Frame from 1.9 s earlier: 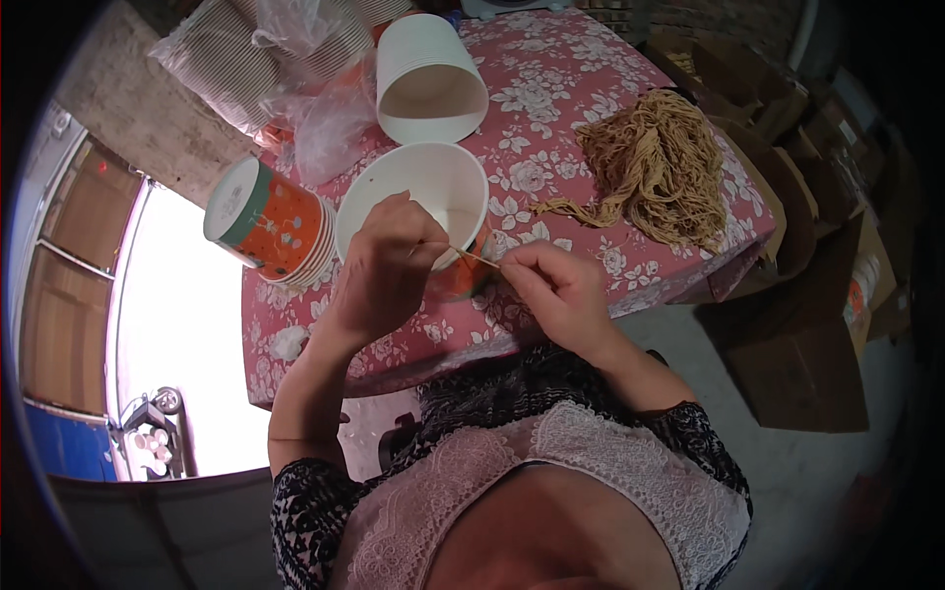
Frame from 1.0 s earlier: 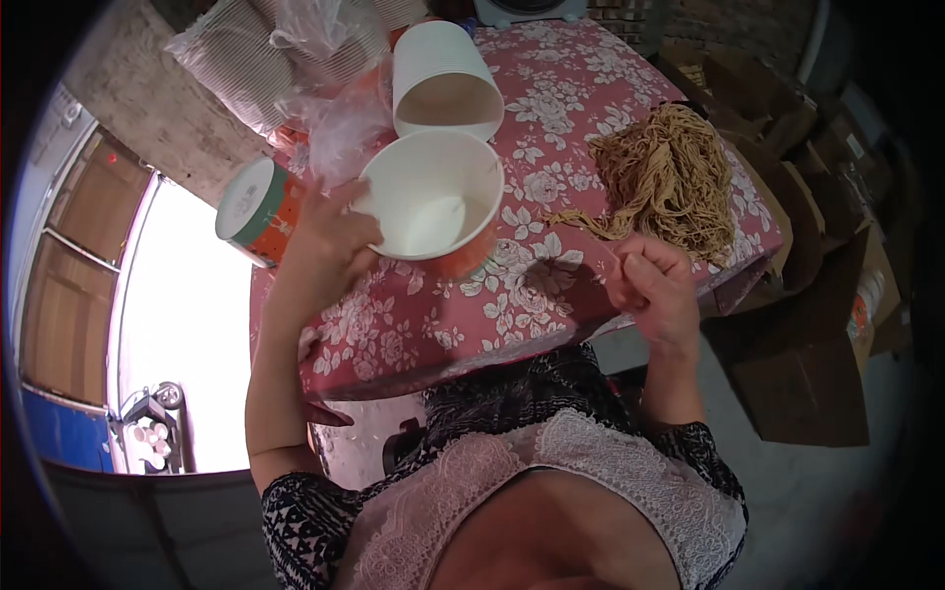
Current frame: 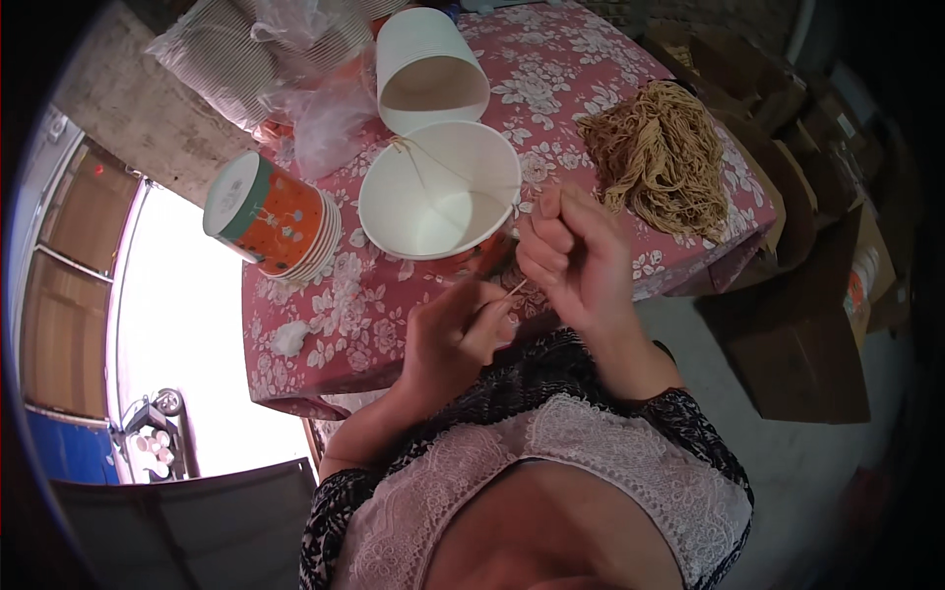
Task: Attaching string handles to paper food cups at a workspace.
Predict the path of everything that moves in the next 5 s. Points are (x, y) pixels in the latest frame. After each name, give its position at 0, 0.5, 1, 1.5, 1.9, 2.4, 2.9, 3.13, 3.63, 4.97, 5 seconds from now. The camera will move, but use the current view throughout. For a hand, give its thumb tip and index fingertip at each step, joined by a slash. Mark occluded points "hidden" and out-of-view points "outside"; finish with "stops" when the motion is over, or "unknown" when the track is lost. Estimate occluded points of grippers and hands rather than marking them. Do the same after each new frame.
orange and green paper cup: (440, 196) (440, 196) (445, 188) (455, 176) (454, 173) (435, 177) (448, 170) (446, 171) (437, 167) (427, 210) (427, 210)
tan string handle: (465, 180) (461, 180) (456, 186) (432, 186) (439, 186) (421, 188) (487, 197) (485, 198) (493, 203) (451, 210) (450, 212)
left hand: (508, 315)/(502, 302) (477, 311)/(482, 299) (464, 259)/(460, 239) (459, 229)/(465, 224) (466, 246)/(481, 233) (486, 242)/(486, 242) (450, 226)/(446, 230) (451, 217)/(453, 230) (461, 221)/(470, 205) (458, 311)/(466, 310) (462, 309)/(472, 309)
right hand: (565, 198)/(556, 203) (505, 309)/(498, 286) (516, 261)/(514, 249) (516, 254)/(514, 249) (511, 250)/(505, 239) (511, 247)/(511, 246) (513, 250)/(517, 233) (509, 252)/(511, 241) (518, 252)/(518, 245) (542, 267)/(538, 265) (541, 268)/(537, 266)

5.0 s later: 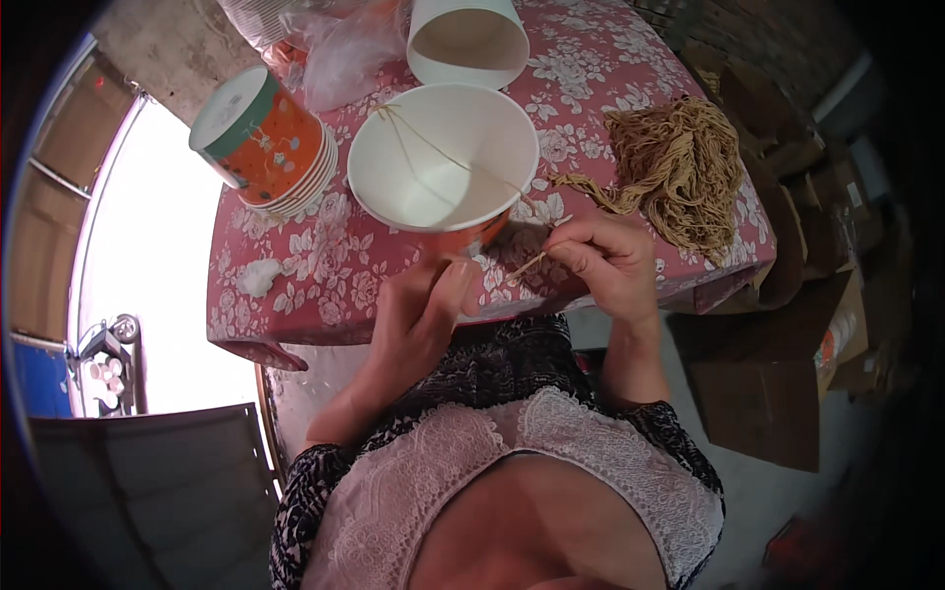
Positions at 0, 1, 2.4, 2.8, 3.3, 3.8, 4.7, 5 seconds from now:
orange and green paper cup: (443, 165) (443, 165) (443, 165) (443, 165) (443, 165) (456, 133) stops
tan string handle: (470, 170) (484, 170) (482, 169) (483, 168) (479, 168) (500, 172) (508, 173) (510, 173)
left hand: (461, 277)/(471, 279) (474, 253)/(499, 286) (496, 262)/(497, 270) (499, 254)/(503, 273) (466, 248)/(464, 242) (467, 188)/(471, 184) (499, 197)/(499, 206) (496, 196)/(500, 204)
right hand: (554, 251)/(550, 247) (560, 239)/(562, 235) (518, 265)/(518, 266) (520, 268)/(520, 267) (523, 227)/(523, 232) (521, 214)/(521, 218) stops

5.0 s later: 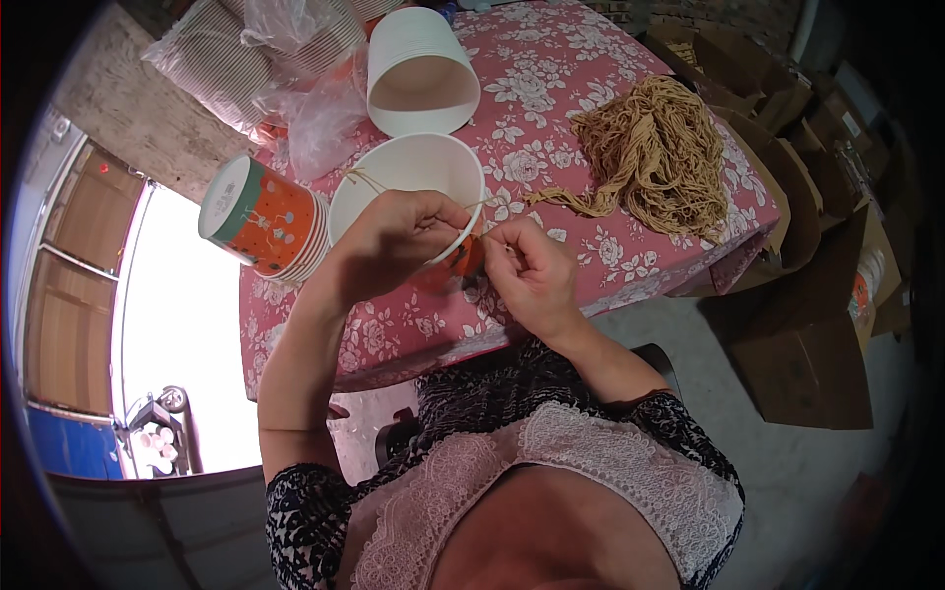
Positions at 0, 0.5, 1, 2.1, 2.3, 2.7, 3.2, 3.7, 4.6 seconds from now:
orange and green paper cup: (418, 177) (422, 176) (442, 220) (423, 216) (424, 258) (431, 222) (432, 219) (423, 204) (419, 193)
tan string handle: (472, 206) (479, 209) (460, 192) (468, 202) (448, 200) (450, 198) (457, 197) (463, 203) (472, 208)
left hand: (461, 232)/(469, 237) (465, 237)/(471, 240) (422, 229)/(417, 233) (455, 214)/(463, 214) (462, 225)/(466, 230) (475, 224)/(477, 227) (483, 223)/(482, 227) (491, 236)/(484, 229) (483, 220)/(474, 216)
right hand: (487, 246)/(497, 247) (484, 244)/(492, 245) (490, 256)/(506, 198) (504, 212)/(483, 188) (474, 210)/(449, 190) (511, 182)/(505, 163) (504, 236)/(510, 223) (507, 218)/(500, 201) (501, 217)/(492, 208)

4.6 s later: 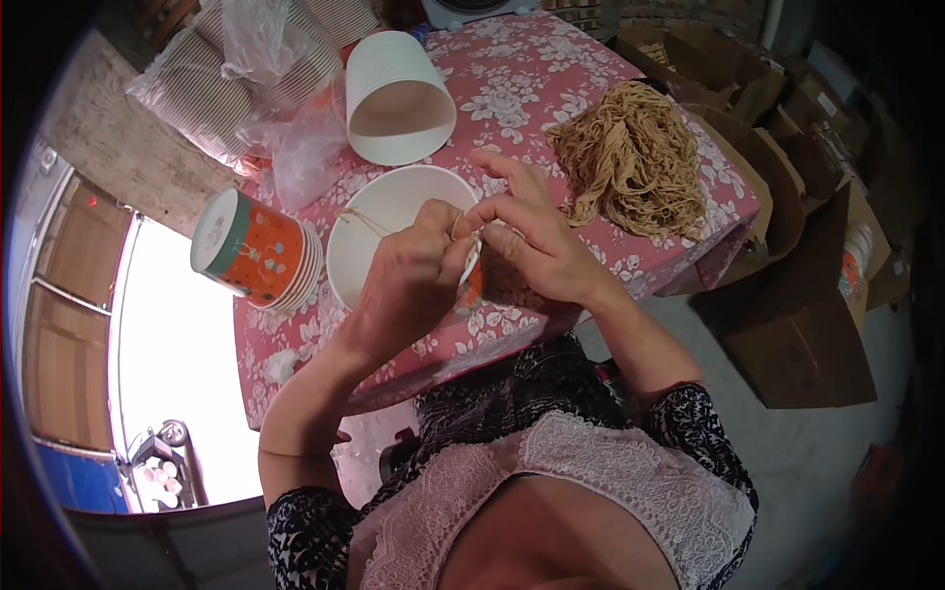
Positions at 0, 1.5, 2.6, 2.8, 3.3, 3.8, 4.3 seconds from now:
orange and green paper cup: (402, 218) (421, 232) (401, 220) stops
tan string handle: (453, 229) (464, 255) (420, 228) (417, 227) (398, 221) (405, 222) (411, 227)
left hand: (465, 239)/(456, 236) (447, 224)/(444, 243) (452, 278)/(451, 269) (453, 281)/(443, 271) (454, 272)/(440, 253) (455, 272)/(453, 263) (457, 288)/(455, 276)
right hand: (482, 235)/(473, 227) (495, 281)/(498, 274) (479, 263)/(482, 250) (479, 263)/(483, 250) (476, 277)/(474, 261) (483, 274)/(480, 277) (478, 273)/(480, 278)

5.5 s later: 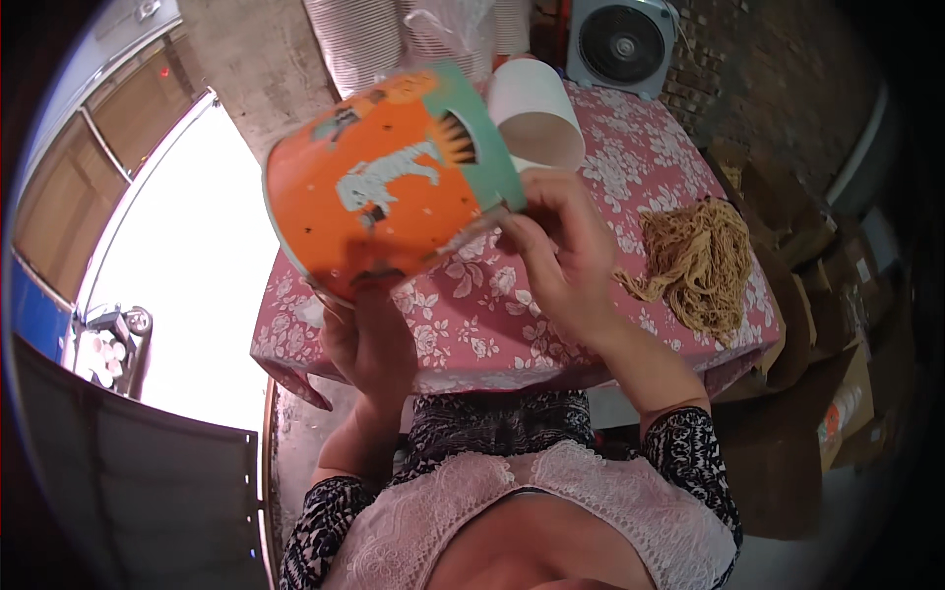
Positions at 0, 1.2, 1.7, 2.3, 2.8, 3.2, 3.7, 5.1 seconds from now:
orange and green paper cup: (393, 177) (341, 176) stops
orange and green paper cup: (542, 142) (542, 142) (523, 145) (514, 160) (488, 228) (502, 232) stops
left hand: (358, 285)/(348, 260) (428, 315)/(439, 306) (461, 316)/(472, 313) (471, 318)/(482, 315) (482, 294)/(491, 269) (484, 291)/(500, 277) (456, 289)/(472, 267) (490, 323)/(505, 326)
right hand: (500, 223)/(512, 195) (381, 118)/(375, 102) (556, 126)/(551, 113) (541, 138)/(534, 122) (542, 186)/(534, 188) (616, 278)/(615, 268) (621, 286)/(621, 277) (556, 317)/(556, 312)

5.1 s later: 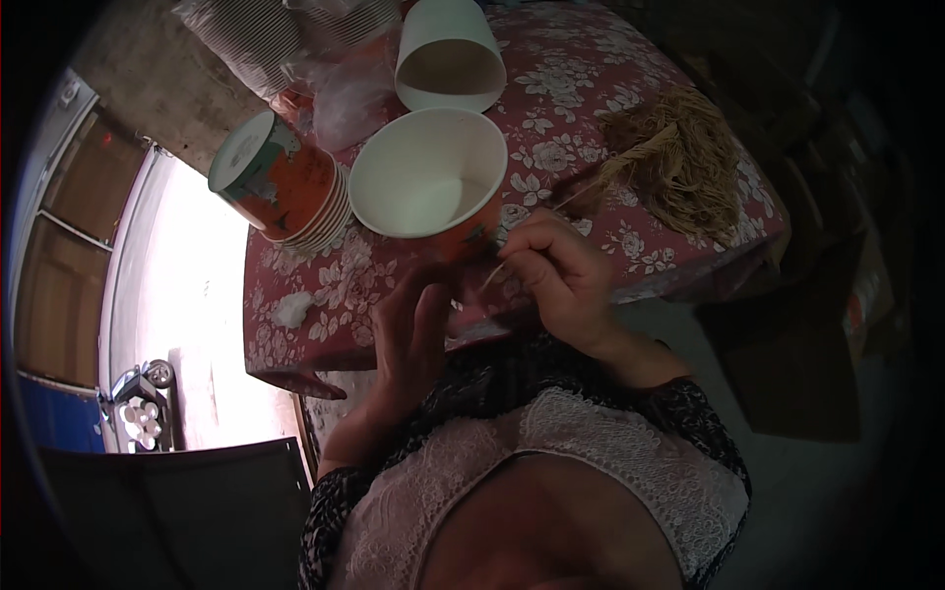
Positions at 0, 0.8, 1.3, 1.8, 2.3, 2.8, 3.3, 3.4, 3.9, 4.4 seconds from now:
orange and green paper cup: (431, 178) (431, 178) (431, 178) (444, 185) (456, 167) (449, 167) (459, 170) (461, 169) (454, 165) (442, 152)
tan string handle: (498, 270) (531, 254) (484, 298) (508, 257) (506, 240) (497, 237) (506, 253) (500, 248) (512, 256) (511, 216)
left hand: (434, 281)/(457, 279) (449, 306)/(452, 293) (354, 252)/(359, 236) (433, 258)/(440, 239) (442, 206)/(473, 212) (478, 232)/(495, 227) (463, 214)/(453, 228) (462, 213)/(458, 226) (486, 219)/(483, 231) (505, 209)/(502, 221)
right hand: (508, 256)/(506, 251) (477, 300)/(475, 290) (489, 302)/(491, 302) (522, 263)/(525, 258) (518, 248)/(522, 247) (505, 243)/(511, 242) (511, 267)/(514, 262) (513, 264)/(515, 259) (522, 258)/(521, 253) (514, 199)/(513, 187)

